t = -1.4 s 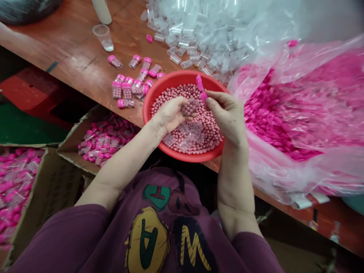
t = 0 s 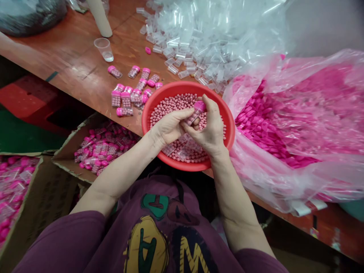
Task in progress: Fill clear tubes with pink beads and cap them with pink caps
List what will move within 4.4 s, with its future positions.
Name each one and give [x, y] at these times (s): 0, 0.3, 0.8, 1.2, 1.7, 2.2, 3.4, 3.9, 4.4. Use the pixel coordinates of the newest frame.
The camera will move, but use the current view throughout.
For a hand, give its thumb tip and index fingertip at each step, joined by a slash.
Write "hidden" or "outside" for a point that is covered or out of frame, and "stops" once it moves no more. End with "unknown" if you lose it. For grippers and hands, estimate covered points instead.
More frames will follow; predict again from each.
clear tube of pink beads: [194, 116] [196, 116] [193, 120] [181, 103] hidden hidden hidden hidden hidden
pink flip cap: [200, 106] [202, 105] [195, 111] [185, 95] hidden hidden hidden hidden hidden
clear tube of pink beads: hidden hidden hidden hidden hidden hidden [201, 108] [203, 117] [186, 118]
pink flip cap: hidden hidden hidden hidden hidden hidden hidden [246, 108] [196, 105]
left hand: [197, 108]/[195, 114] [201, 108]/[199, 112] [193, 116]/[193, 115] [185, 97]/[184, 97] unknown
right hand: [182, 123]/[197, 94] [187, 121]/[202, 93] [184, 119]/[192, 113] [179, 120]/[192, 100] [184, 120]/[183, 116] [190, 105]/[188, 95] [250, 112]/[253, 109] [249, 89]/[255, 82] [196, 105]/[190, 101]

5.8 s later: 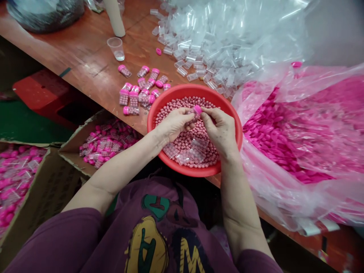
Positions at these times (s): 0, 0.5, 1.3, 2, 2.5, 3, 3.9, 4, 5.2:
clear tube of pink beads: [192, 117] [196, 117] [195, 121] [172, 87] hidden hidden hidden hidden hidden
pink flip cap: [197, 110] [203, 110] [198, 112] [173, 75] hidden hidden hidden hidden hidden
clear tube of pink beads: hidden hidden hidden hidden hidden [190, 113] [203, 111] [192, 108] [204, 120]
left hand: [199, 114]/[197, 115] [208, 114]/[203, 114] [202, 115]/[198, 117] [176, 80]/[175, 84] [175, 139]/[176, 134] [191, 125]/[193, 115] [195, 117]/[198, 115] [188, 113]/[191, 112] [206, 124]/[212, 115]
right hand: [199, 112]/[194, 110] [213, 111]/[216, 96] [189, 123]/[196, 110] [192, 118]/[203, 94] [188, 126]/[187, 129] [190, 120]/[191, 123] [204, 107]/[205, 98] [227, 100]/[226, 91] [263, 114]/[275, 120]

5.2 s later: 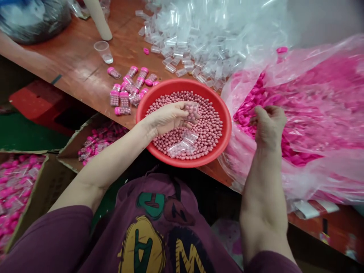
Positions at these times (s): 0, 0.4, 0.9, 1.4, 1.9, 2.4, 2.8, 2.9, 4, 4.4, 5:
clear tube of pink beads: [191, 111] [187, 106] [190, 105] [187, 104] [188, 104] [186, 104] [194, 108] [196, 113] [190, 109] [191, 113] hidden
pink flip cap: hidden [192, 90] [193, 94] [189, 93] [190, 93] [189, 93] [199, 103] [203, 111] [192, 98] [192, 103] hidden
left hand: [192, 114]/[198, 105] [192, 105]/[193, 102] [195, 105]/[195, 102] [193, 104]/[194, 102] [198, 108]/[195, 101] [193, 104]/[193, 100] [202, 114]/[200, 112] [205, 120]/[201, 119] [195, 105]/[196, 108] [191, 105]/[192, 112] unknown
right hand: [252, 101]/[262, 105] [195, 92]/[197, 96] [198, 98]/[195, 97] [194, 98]/[192, 103] [195, 99]/[192, 102] [193, 101]/[189, 102] [210, 90]/[196, 95] [209, 91]/[198, 91] [186, 115]/[190, 91] [185, 114]/[188, 97] [183, 132]/[188, 128]

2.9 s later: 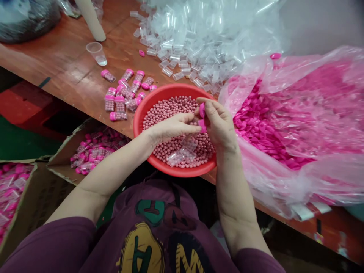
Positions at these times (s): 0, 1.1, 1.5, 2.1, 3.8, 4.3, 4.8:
clear tube of pink beads: [195, 121] [188, 116] [189, 119] hidden hidden hidden hidden
pink flip cap: [202, 119] [190, 105] [190, 110] hidden hidden hidden hidden
clear tube of pink beads: hidden hidden hidden hidden [197, 117] [188, 113] [185, 112]
pink flip cap: hidden hidden hidden hidden hidden [206, 94] [186, 101]
left hand: [204, 129]/[200, 128] [193, 113]/[194, 115] [189, 111]/[190, 119] unknown
right hand: [208, 100]/[196, 99] [184, 122]/[187, 98] [183, 120]/[185, 103] [181, 139]/[185, 134] [241, 123]/[239, 122] [192, 103]/[198, 97] [193, 105]/[192, 103]

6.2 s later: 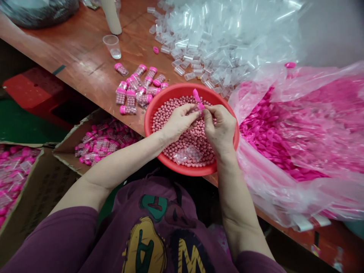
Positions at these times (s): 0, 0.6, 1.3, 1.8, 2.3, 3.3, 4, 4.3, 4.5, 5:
clear tube of pink beads: [195, 114] [198, 116] [195, 116] [194, 120] [145, 66] hidden hidden hidden hidden hidden
pink flip cap: [198, 101] [206, 107] [198, 107] [197, 112] [149, 60] hidden hidden hidden hidden hidden
clear tube of pink beads: hidden hidden hidden hidden hidden [187, 130] [202, 124] [208, 122] [211, 117] [205, 113]
left hand: [206, 112]/[203, 113] [204, 108]/[201, 112] [199, 112]/[198, 111] [201, 115]/[200, 114] [188, 85]/[190, 82] [180, 136]/[184, 133] [189, 124]/[186, 127] [208, 127]/[209, 127] [212, 118]/[217, 119] [203, 117]/[215, 112]
right hand: [204, 108]/[199, 111] [198, 116]/[204, 100] [189, 122]/[197, 101] [189, 122]/[193, 110] [184, 133]/[189, 133] [189, 130]/[188, 123] [225, 102]/[220, 98] [255, 125]/[247, 124] [239, 127]/[242, 131] unknown

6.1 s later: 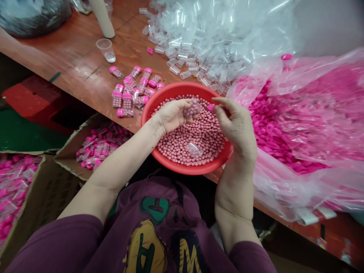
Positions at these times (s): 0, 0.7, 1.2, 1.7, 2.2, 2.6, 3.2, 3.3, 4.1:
pink flip cap: [211, 108] [205, 103] [200, 99] [202, 100] [198, 103] [198, 102] [199, 102] [200, 103] hidden
left hand: [193, 106]/[199, 101] [200, 107]/[200, 103] [200, 107]/[200, 104] [201, 103]/[201, 102] [210, 101]/[198, 110] [199, 101]/[197, 106] [202, 101]/[198, 106] [203, 104]/[199, 109] [201, 114]/[198, 114]
right hand: [213, 106]/[207, 104] [204, 108]/[202, 97] [205, 108]/[198, 101] [206, 104]/[200, 98] [200, 103]/[197, 105] [204, 105]/[208, 90] [202, 104]/[205, 98] [194, 110]/[208, 90] [186, 121]/[191, 97]

